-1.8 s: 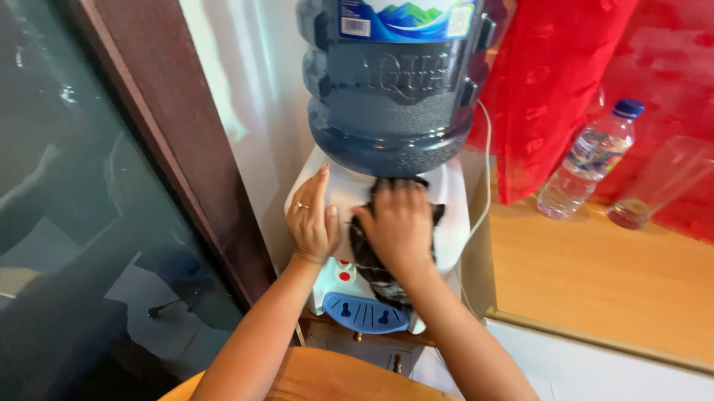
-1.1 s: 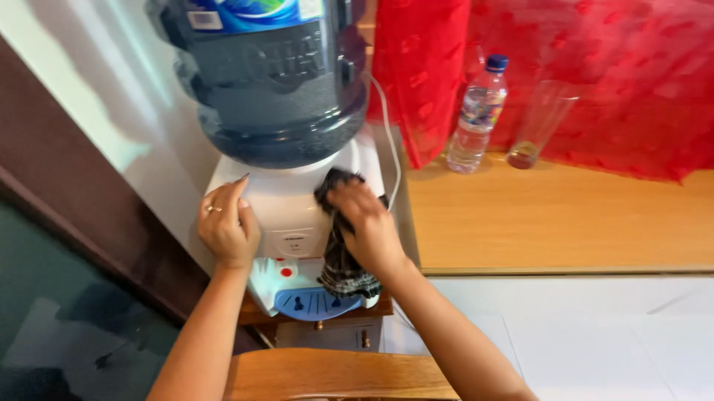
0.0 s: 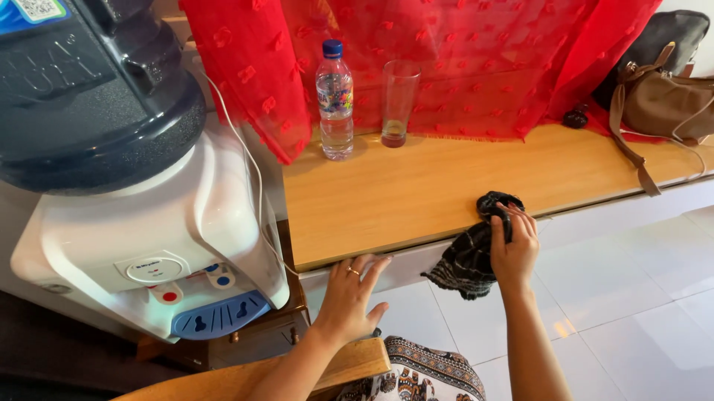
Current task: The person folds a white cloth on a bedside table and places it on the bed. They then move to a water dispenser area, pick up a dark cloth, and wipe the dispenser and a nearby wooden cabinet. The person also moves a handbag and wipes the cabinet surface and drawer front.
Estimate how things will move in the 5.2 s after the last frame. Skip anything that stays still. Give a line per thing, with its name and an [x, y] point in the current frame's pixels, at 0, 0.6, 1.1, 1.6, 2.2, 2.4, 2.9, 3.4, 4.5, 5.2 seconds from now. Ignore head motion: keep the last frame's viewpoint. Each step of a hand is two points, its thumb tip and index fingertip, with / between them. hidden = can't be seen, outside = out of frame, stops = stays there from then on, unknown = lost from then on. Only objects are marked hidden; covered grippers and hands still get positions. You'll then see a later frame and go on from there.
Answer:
dark plaid cloth: [474, 251] [425, 283] [536, 291] [444, 281] [426, 286] [498, 277] [484, 270] [414, 293] [405, 282] [418, 283]
white-fronted drawer: [418, 262] [431, 272] [435, 275] [422, 284] [419, 289] [434, 284] [429, 285] [426, 278] stops
left hand: [385, 305]/[387, 259] [392, 296]/[390, 271] [352, 295]/[349, 276] [340, 291]/[339, 281] [339, 296]/[339, 286] [337, 295]/[337, 285] [335, 292]/[336, 281] [332, 289]/[334, 277] [341, 280]/[337, 243] [331, 276]/[330, 250]
right hand: [495, 215]/[500, 207] [439, 262]/[448, 251] [477, 237]/[484, 245] [450, 266]/[455, 250] [427, 279]/[456, 264] [534, 256]/[556, 248] [503, 260]/[532, 246] [438, 278]/[470, 272] [387, 286]/[400, 266] [405, 279]/[417, 266]

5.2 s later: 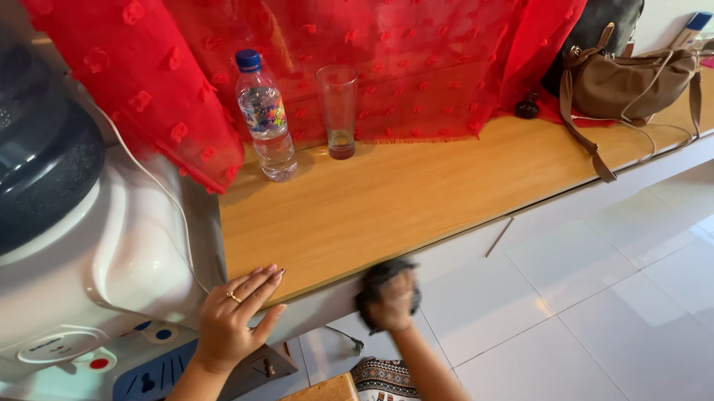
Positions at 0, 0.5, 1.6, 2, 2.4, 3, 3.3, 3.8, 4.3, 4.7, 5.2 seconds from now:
dark plaid cloth: [382, 292] [364, 305] [311, 341] [384, 302] [421, 303] [377, 309] [349, 328] [364, 323] [429, 298] [429, 311] [428, 337]
white-fronted drawer: [374, 284] [374, 284] [374, 284] [374, 284] [374, 284] [374, 284] [374, 284] [374, 284] [379, 314] [381, 319] [381, 353]
left hand: [281, 300]/[277, 273] [275, 290]/[275, 278] [254, 311]/[279, 283] [246, 304]/[271, 285] [250, 303]/[275, 285] [263, 309]/[282, 293] [270, 306]/[283, 293] [278, 306]/[285, 299] [281, 305]/[280, 303] [304, 312]/[296, 288] [334, 335]/[328, 321]
right hand: [369, 289]/[378, 274] [350, 288]/[365, 277] [283, 326]/[291, 310] [373, 306]/[383, 289] [444, 281]/[468, 272] [366, 310]/[392, 296] [319, 332]/[331, 310] [340, 316]/[352, 294] [434, 266]/[439, 249] [440, 271]/[440, 255] [439, 284]/[436, 275]

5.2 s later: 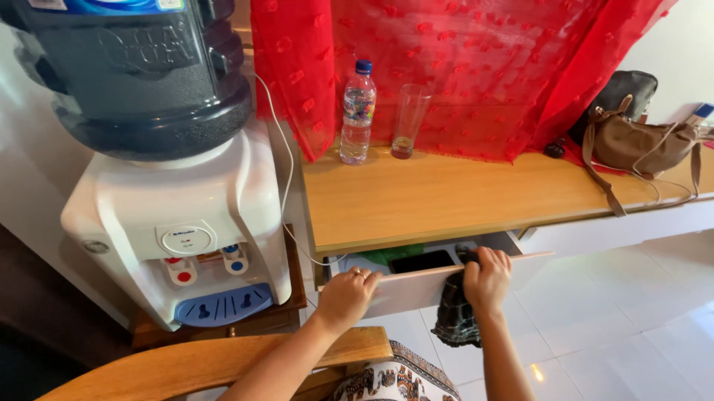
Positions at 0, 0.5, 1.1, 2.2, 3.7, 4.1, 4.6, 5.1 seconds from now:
dark plaid cloth: [457, 303] [416, 300] [446, 298] [434, 302] [452, 293] [504, 273] stops
white-fronted drawer: [430, 287] [433, 287] [423, 287] [423, 283] [397, 304] stops
left hand: [379, 287]/[376, 276] [372, 292]/[364, 280] [372, 282]/[372, 268] [366, 287]/[353, 225] [387, 241]/[395, 227] [420, 241]/[427, 230] [445, 273]/[438, 223] [460, 263]/[446, 216]
right hand: [474, 261]/[472, 255] [423, 267]/[435, 266] [468, 258]/[479, 257] [463, 285]/[477, 276] [485, 278]/[500, 281] [550, 241]/[566, 241] [541, 236]/[558, 235] [537, 235]/[536, 234]

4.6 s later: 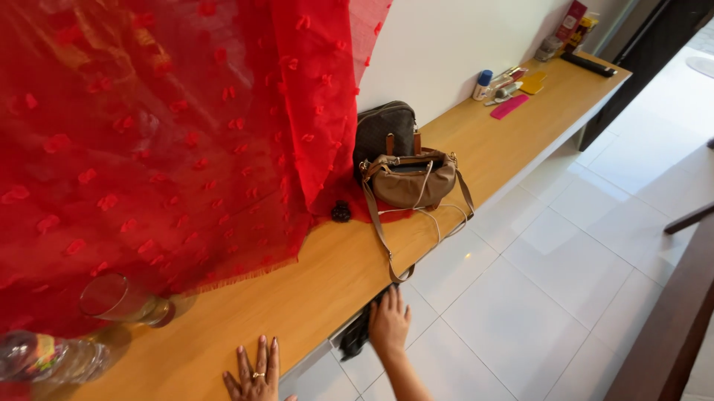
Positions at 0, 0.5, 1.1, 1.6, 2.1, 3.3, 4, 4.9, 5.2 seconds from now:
dark plaid cloth: [360, 329] [356, 340] [350, 300] [328, 327] [325, 333] [344, 291] [269, 328] stops
small black hair clip: [341, 212] [341, 212] [341, 212] [341, 212] [341, 212] [341, 212] [322, 230] [363, 218] [393, 188]
left hand: [295, 400]/[274, 342] [299, 396]/[273, 342] [272, 377]/[266, 344] [254, 370]/[232, 344] [249, 377]/[228, 352] [300, 341]/[283, 328] [321, 343]/[297, 314] [289, 302]/[277, 282] [337, 261]/[332, 242]
right hand: [373, 303]/[388, 290] [363, 319]/[364, 311] [294, 291]/[303, 257] [261, 360]/[260, 307] [262, 346]/[261, 308] [333, 253]/[329, 236] [327, 241]/[319, 222] [358, 232]/[370, 202] [392, 195]/[394, 176]

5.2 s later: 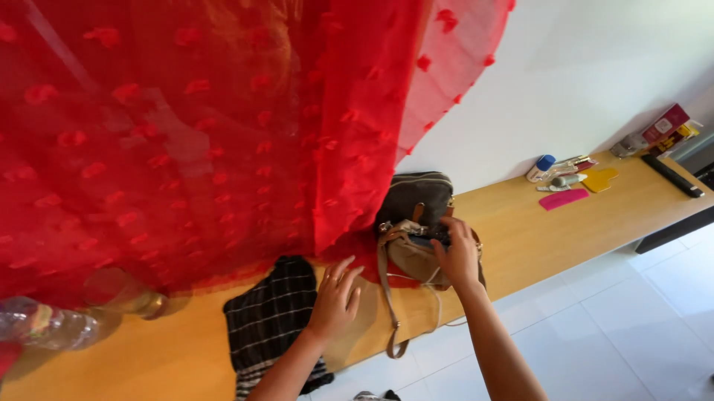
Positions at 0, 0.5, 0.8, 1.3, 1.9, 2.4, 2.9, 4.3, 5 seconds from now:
tan handbag: [424, 254] [431, 248] [424, 249] [429, 249] [447, 257] [460, 256] [476, 245] [637, 145] [478, 197]
left hand: [358, 286]/[360, 266] [405, 255]/[409, 230] [402, 250]/[406, 235] [402, 262]/[405, 253] [422, 263]/[414, 252] [440, 253]/[431, 243] [463, 238]/[448, 231] [597, 145]/[579, 135] [457, 192]/[452, 182]
right hand: [434, 238]/[443, 221] [442, 237]/[445, 226] [440, 239]/[440, 223] [432, 234]/[433, 228] [476, 256]/[483, 237] [472, 262]/[496, 229] [496, 242]/[509, 214] [662, 136]/[683, 97] [501, 187]/[502, 165]

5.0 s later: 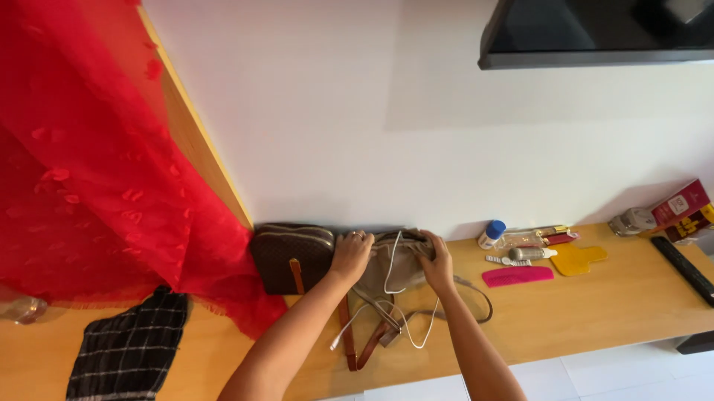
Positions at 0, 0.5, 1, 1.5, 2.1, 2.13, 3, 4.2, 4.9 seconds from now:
dark plaid cloth: [128, 349] [128, 349] [74, 362] [214, 371] [277, 348] [280, 349] [265, 331] [350, 327] [373, 324]
tan handbag: [393, 262] [392, 246] stops
left hand: [374, 251]/[371, 239] [361, 251]/[376, 227] [133, 345]/[96, 322] [202, 397]/[184, 368] [223, 338]/[228, 314] [229, 334]/[234, 310] [196, 297]/[188, 276] [398, 262]/[401, 263] [397, 258]/[397, 255]
right hand: [420, 255]/[422, 230] [405, 250]/[426, 218] [365, 305]/[376, 293] [183, 389]/[196, 351] [247, 364]/[247, 337] [247, 364]/[248, 337] [258, 351]/[245, 334] [342, 337]/[335, 315] [369, 331]/[359, 318]

